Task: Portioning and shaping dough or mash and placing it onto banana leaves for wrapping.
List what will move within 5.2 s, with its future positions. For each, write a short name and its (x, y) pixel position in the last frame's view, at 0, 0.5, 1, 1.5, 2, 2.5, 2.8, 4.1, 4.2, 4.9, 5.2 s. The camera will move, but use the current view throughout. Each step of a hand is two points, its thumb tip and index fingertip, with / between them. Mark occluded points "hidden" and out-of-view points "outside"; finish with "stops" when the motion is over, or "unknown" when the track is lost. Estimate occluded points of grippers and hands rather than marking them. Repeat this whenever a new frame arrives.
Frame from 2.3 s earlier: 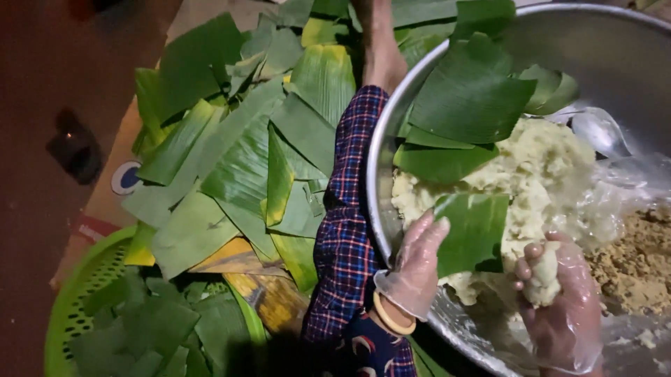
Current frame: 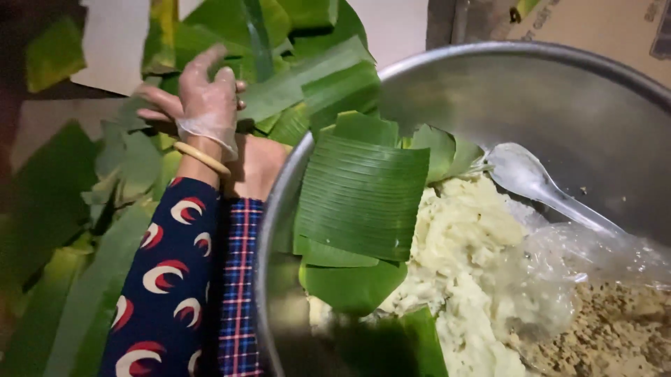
small split banana leaf piece: (390, 348) (390, 348) (390, 348) (390, 348) outside outside outside outside outside outside outside
narrow banana leaf strip: (257, 37) (232, 31) (75, 246) outside outside outside outside outside outside outside outside
left hand: (228, 75)/(220, 45) (238, 78)/(226, 66) (184, 222)/(207, 214) outside outside outside outside outside outside outside outside

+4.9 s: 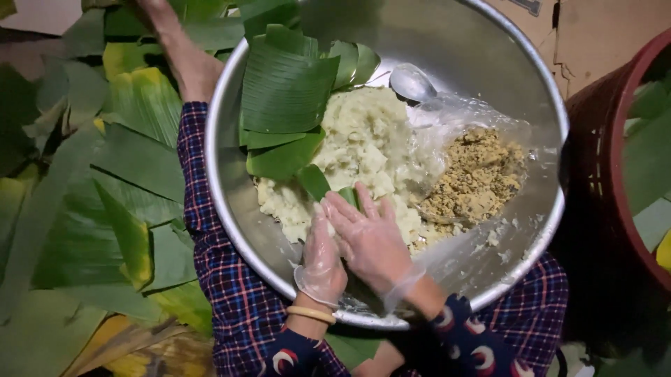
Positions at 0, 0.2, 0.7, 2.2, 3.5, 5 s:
small split banana leaf piece: (344, 220) (364, 215) (395, 218) (224, 340) hidden hidden
narrow banana leaf strip: (318, 191) (331, 185) (377, 195) hidden hidden hidden
pale dough lump: (333, 228) (350, 228) (401, 221) hidden hidden hidden
pale dough ball: hidden hidden hidden hidden (357, 268) (335, 237)
left hand: (319, 194)/(334, 195) (333, 202)/(357, 199) (413, 238)/(410, 200) (198, 321)/(217, 304) (306, 220)/(310, 202) (328, 216)/(332, 210)
right hand: (340, 240)/(325, 205) (379, 230)/(395, 177) (391, 235)/(399, 204) (372, 262)/(351, 249) (358, 274)/(369, 280) (376, 305)/(371, 308)

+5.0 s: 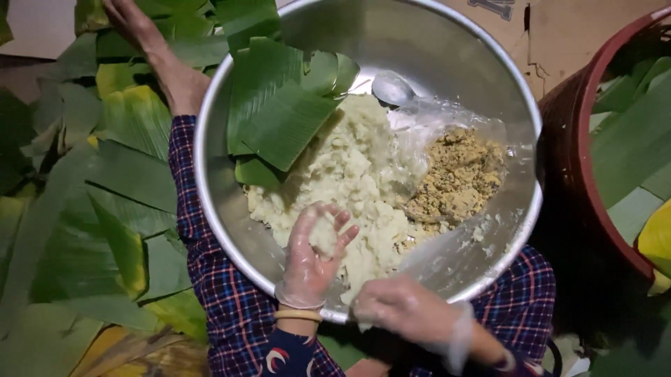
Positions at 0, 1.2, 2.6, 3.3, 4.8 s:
pale dough ball: (325, 237) (353, 233) (329, 221) (332, 229) (344, 236)
left hand: (318, 217)/(321, 210) (335, 205)/(354, 204) (322, 207)/(331, 189) (335, 231)/(329, 198) (330, 204)/(351, 185)
right hand: (366, 303)/(362, 306) (350, 247)/(343, 217) (355, 298)/(351, 296) (368, 254)/(362, 245) (342, 228)/(328, 214)

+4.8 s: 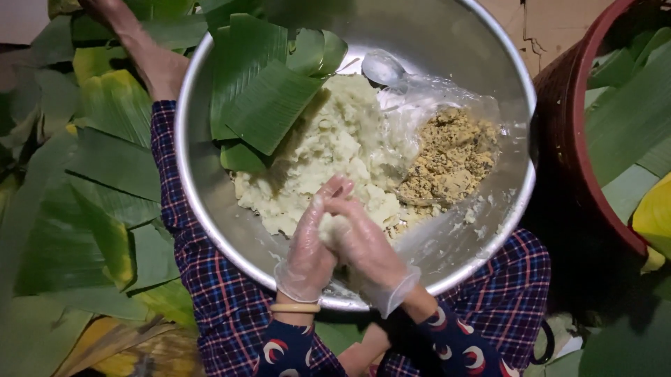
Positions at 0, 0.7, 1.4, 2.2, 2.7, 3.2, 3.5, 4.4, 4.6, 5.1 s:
pale dough ball: (333, 228) (335, 246) (331, 247) (326, 237) (325, 237) (325, 237) (326, 233) (333, 230) stops
left hand: (318, 196)/(340, 176) (315, 200)/(341, 188) (309, 198)/(331, 185) (329, 224)/(327, 188) (309, 198)/(323, 189) (323, 214)/(326, 189) (339, 233)/(328, 187) (317, 220)/(316, 197) (350, 230)/(337, 191) (332, 210)/(330, 187)
right hand: (330, 221)/(317, 207) (320, 236)/(322, 242) (314, 254)/(316, 234) (325, 255)/(313, 226) (326, 257)/(314, 229) (326, 257)/(313, 227) (321, 255)/(315, 231) (332, 231)/(336, 196) (328, 246)/(334, 227) (339, 242)/(336, 226)

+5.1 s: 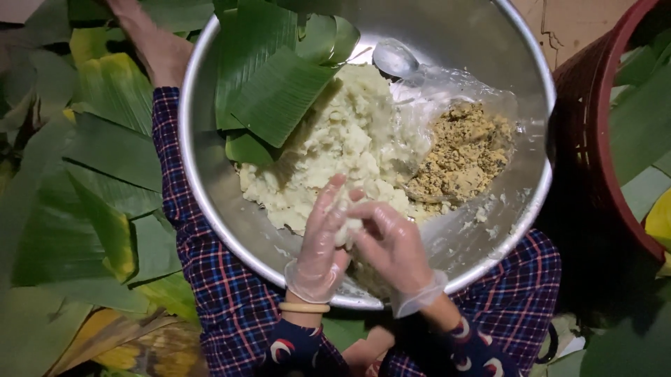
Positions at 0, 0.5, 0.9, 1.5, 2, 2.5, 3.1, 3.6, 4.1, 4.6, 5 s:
pale dough ball: (345, 220) (318, 217) (329, 217) (334, 224) (355, 216) (334, 211) (332, 211) (335, 210) (339, 219) (353, 218) (332, 217)
pinch of brown filling: hidden hidden hidden hidden hidden hidden (443, 173) (347, 207) (350, 213) (353, 221) (331, 220)
left hand: (344, 198)/(340, 174) (321, 205)/(319, 185) (294, 188)/(332, 165) (306, 185)/(350, 168) (358, 207)/(353, 169) (333, 193)/(338, 182) (334, 196)/(334, 182) (316, 191)/(339, 170) (331, 197)/(334, 172) (301, 200)/(325, 166) (302, 193)/(322, 168)
right hand: (348, 232)/(345, 215) (391, 253)/(380, 223) (317, 235)/(324, 200) (333, 242)/(327, 214) (351, 220)/(357, 161) (443, 182)/(443, 162) (444, 170)/(441, 169) (343, 218)/(342, 206) (339, 221)/(333, 200) (353, 216)/(342, 191) (338, 239)/(341, 193)

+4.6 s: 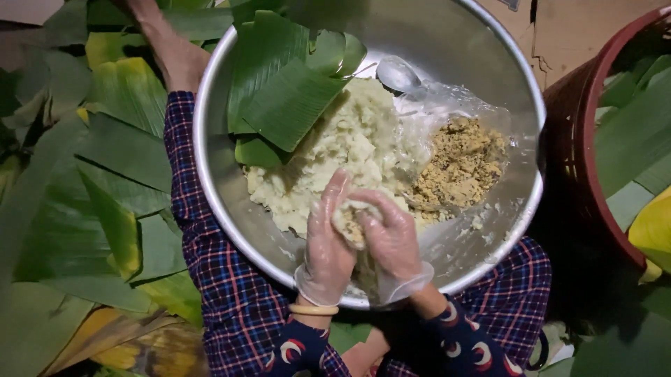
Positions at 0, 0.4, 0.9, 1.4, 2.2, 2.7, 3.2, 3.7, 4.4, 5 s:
pale dough ball: (353, 222) (334, 220) (329, 216) (329, 214) (354, 216) (372, 239) (387, 235) (355, 225) (363, 234) (326, 225)
square ribbed banana leaf piece: (291, 104) (291, 104) (291, 104) (291, 104) (291, 104) (294, 102) (313, 164) (343, 199) (352, 208) (338, 208)
pinch of brown filling: (353, 224) (332, 224) (328, 221) (325, 218) hidden hidden hidden hidden hidden hidden
left hand: (306, 203)/(327, 173) (306, 197)/(324, 175) (318, 200)/(320, 183) (298, 190)/(319, 176) (312, 203)/(358, 173) (282, 137)/(300, 130) (290, 190)/(266, 182) (307, 241)/(307, 209) (309, 240)/(302, 213) (317, 225)/(309, 201)
right hand: (354, 220)/(343, 196) (341, 239)/(343, 198) (331, 245)/(322, 224) (358, 245)/(352, 223) (342, 242)/(359, 182) (372, 225)/(359, 212) (390, 225)/(380, 202) (362, 219)/(351, 191) (370, 225)/(358, 200) (338, 238)/(323, 204)

